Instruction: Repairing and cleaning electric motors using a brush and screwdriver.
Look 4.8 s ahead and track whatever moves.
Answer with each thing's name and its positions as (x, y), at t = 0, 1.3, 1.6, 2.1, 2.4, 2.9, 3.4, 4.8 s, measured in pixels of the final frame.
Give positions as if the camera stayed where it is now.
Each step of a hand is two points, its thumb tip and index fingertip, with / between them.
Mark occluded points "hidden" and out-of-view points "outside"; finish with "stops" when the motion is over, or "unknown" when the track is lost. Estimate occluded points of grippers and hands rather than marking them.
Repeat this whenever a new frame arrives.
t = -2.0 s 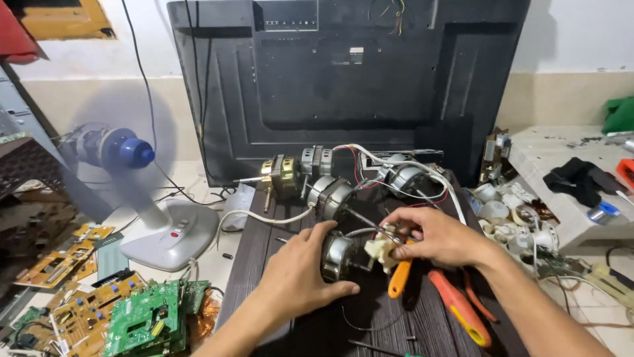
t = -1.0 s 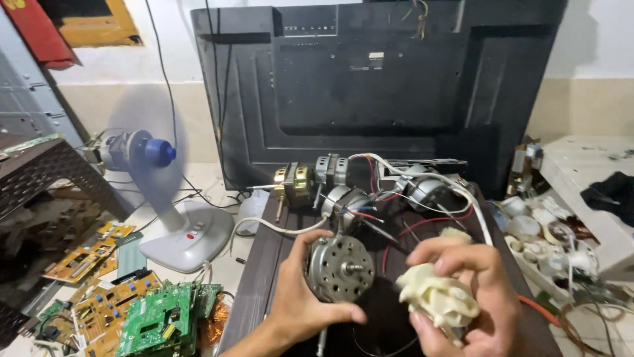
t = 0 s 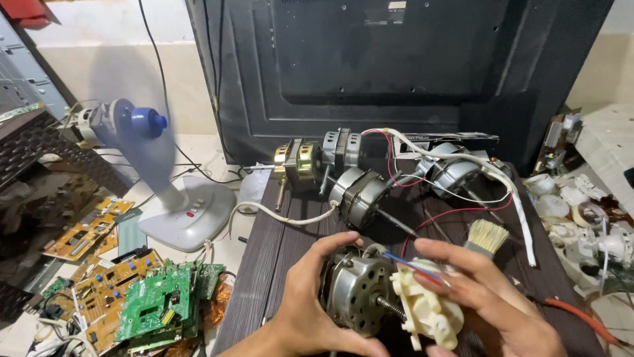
silver fan motor: (355, 292) (353, 285) (353, 286) (353, 284) (352, 283) (350, 290) (350, 293) (345, 277)
cream plastic gearbox housing: (428, 307) (401, 297) (400, 297) (400, 294) (398, 296) (401, 305) (397, 312) (384, 316)
left hand: (385, 352)/(355, 238) (393, 341)/(358, 234) (391, 341)/(359, 234) (390, 339)/(359, 234) (390, 341)/(358, 234) (393, 337)/(347, 235) (394, 341)/(348, 235) (380, 319)/(334, 233)
right hand: (427, 350)/(422, 281) (415, 338)/(428, 294) (411, 334)/(428, 294) (406, 330)/(428, 285) (401, 329)/(425, 286) (403, 344)/(433, 298) (412, 346)/(418, 304) (440, 355)/(423, 299)

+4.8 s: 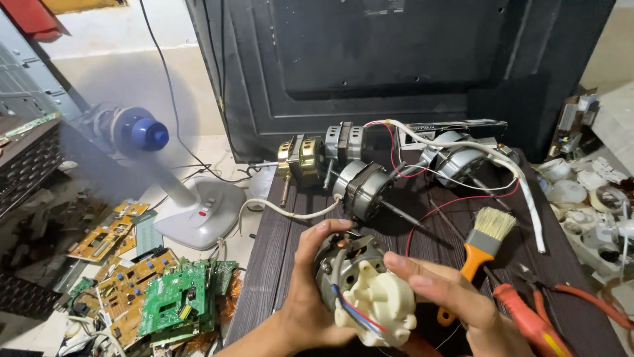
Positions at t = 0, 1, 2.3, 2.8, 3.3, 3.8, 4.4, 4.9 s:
silver fan motor: (342, 268) (358, 267) (355, 272) (352, 268) (351, 266) (349, 268) (357, 275) (354, 260)
cream plastic gearbox housing: (379, 305) (401, 283) (397, 294) (395, 286) (394, 287) (385, 291) (377, 309) (370, 292)
left hand: (379, 308)/(327, 225) (374, 295)/(354, 226) (376, 319)/(349, 234) (374, 315)/(345, 228) (373, 303)/(342, 229) (389, 340)/(341, 230) (367, 355)/(352, 249) (379, 327)/(349, 223)
right hand: (435, 342)/(418, 287) (410, 323)/(425, 255) (400, 325)/(390, 304) (410, 333)/(386, 308) (405, 342)/(385, 320) (393, 348)/(376, 321) (387, 342)/(394, 304) (447, 264)/(441, 252)

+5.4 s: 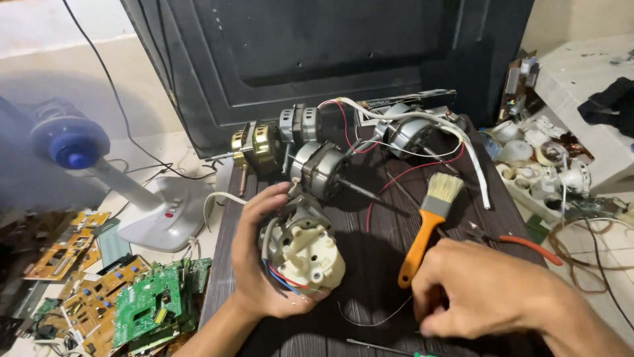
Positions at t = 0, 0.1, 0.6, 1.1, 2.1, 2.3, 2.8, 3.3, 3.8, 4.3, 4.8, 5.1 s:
silver fan motor: (292, 233) (298, 237) (304, 256) (295, 265) (295, 247) (296, 245) (300, 240) (298, 237) (302, 240) (304, 244) stops
cream plastic gearbox housing: (311, 258) (315, 264) (325, 280) (325, 293) (324, 286) (328, 286) (331, 282) (331, 274) (335, 266) (337, 270) stops
green-handled screwdriver: (401, 352) (401, 352) hidden hidden hidden hidden hidden hidden hidden (419, 293) (413, 289) (412, 288)
small screw: (418, 332) (411, 326) (361, 281) (345, 271) (312, 252) (316, 252) (319, 247) (320, 241) hidden hidden hidden hidden
left hand: (321, 289)/(285, 199) (329, 296)/(291, 208) (329, 304)/(287, 225) (330, 318)/(299, 248) (339, 304)/(310, 249) (345, 306)/(312, 255) (340, 291)/(318, 250) (338, 278)/(318, 249) (348, 288)/(320, 241) (352, 294)/(322, 248) stops
right hand: (435, 327)/(431, 324) (439, 336)/(430, 329) (384, 295)/(374, 288) (336, 280)/(347, 274) (325, 265)/(318, 256) (332, 261)/(323, 256) (332, 253)/(325, 252) (338, 242)/(324, 247) (554, 308)/(545, 293) (451, 302)/(438, 275) (446, 299)/(423, 270) (441, 293)/(422, 272)

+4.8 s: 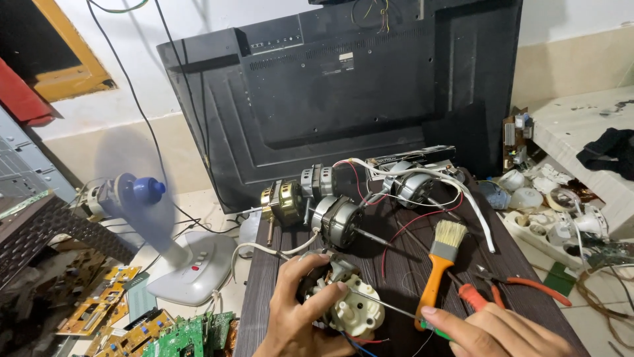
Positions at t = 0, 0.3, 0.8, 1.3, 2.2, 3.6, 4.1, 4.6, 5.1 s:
cream plastic gearbox housing: (358, 309) (356, 307) (361, 308) (362, 307) (370, 314) (367, 311) (369, 309) (366, 309) (363, 306)
green-handled screwdriver: (420, 319) (418, 318) (425, 325) (433, 318) (442, 320) (432, 320) (430, 313) (448, 308) (452, 310)
left hand: (371, 329)/(344, 287) (367, 329)/(342, 285) (374, 323)/(331, 274) (371, 323)/(325, 301) (368, 325)/(334, 297) (365, 321)/(333, 286) (371, 331)/(335, 287) (364, 325)/(330, 287) (366, 320)/(325, 285)
right hand: (455, 334)/(431, 305) (449, 327)/(429, 307) (442, 343)/(436, 318) (447, 340)/(457, 298) (471, 346)/(434, 306) (452, 321)/(424, 325) (441, 327)/(433, 305) (464, 329)/(458, 302) (470, 321)/(482, 335)

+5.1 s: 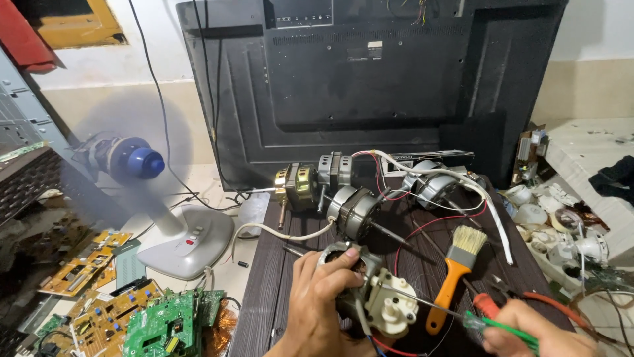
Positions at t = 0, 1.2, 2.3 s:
cream plastic gearbox housing: (392, 305) (396, 312) (406, 316)
green-handled screwdriver: (464, 317) (474, 325) (463, 341)
left hand: (391, 320)/(356, 279) (395, 332)/(364, 284) (381, 299)/(375, 290)
right hand: (483, 330)/(493, 346) (504, 350)/(509, 356) (484, 354)/(467, 327)

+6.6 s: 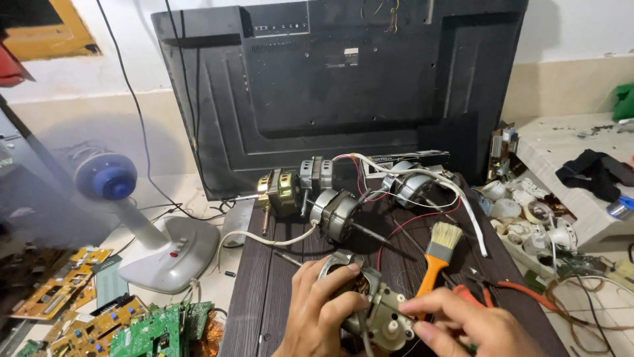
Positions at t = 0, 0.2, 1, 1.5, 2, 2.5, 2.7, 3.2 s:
silver fan motor: (352, 290) (349, 283) (377, 250) (335, 245) (328, 252) (307, 242) (316, 242) (299, 244)
cream plastic gearbox housing: (390, 322) (378, 306) (385, 289) (332, 289) (326, 297) (311, 277) (309, 286) (296, 281)
orange-handled paintbrush: (436, 263) (436, 263) (448, 256) (471, 241) (431, 264) (390, 265) (354, 291) (410, 254)
green-handled screwdriver: (451, 335) (436, 337) (404, 341) stops
left hand: (373, 314)/(363, 297) (386, 331)/(330, 266) (402, 316)/(346, 216) (349, 314)/(317, 212) (357, 308)/(317, 223) (342, 288)/(302, 217) (345, 292)/(299, 219) (326, 289)/(288, 221)
right hand: (429, 340)/(414, 316) (458, 346)/(450, 337) (468, 304)/(436, 281) (476, 264)/(458, 244) (441, 280)/(427, 289) (400, 289)/(409, 296) (389, 315)/(384, 303) (426, 292)/(421, 270)

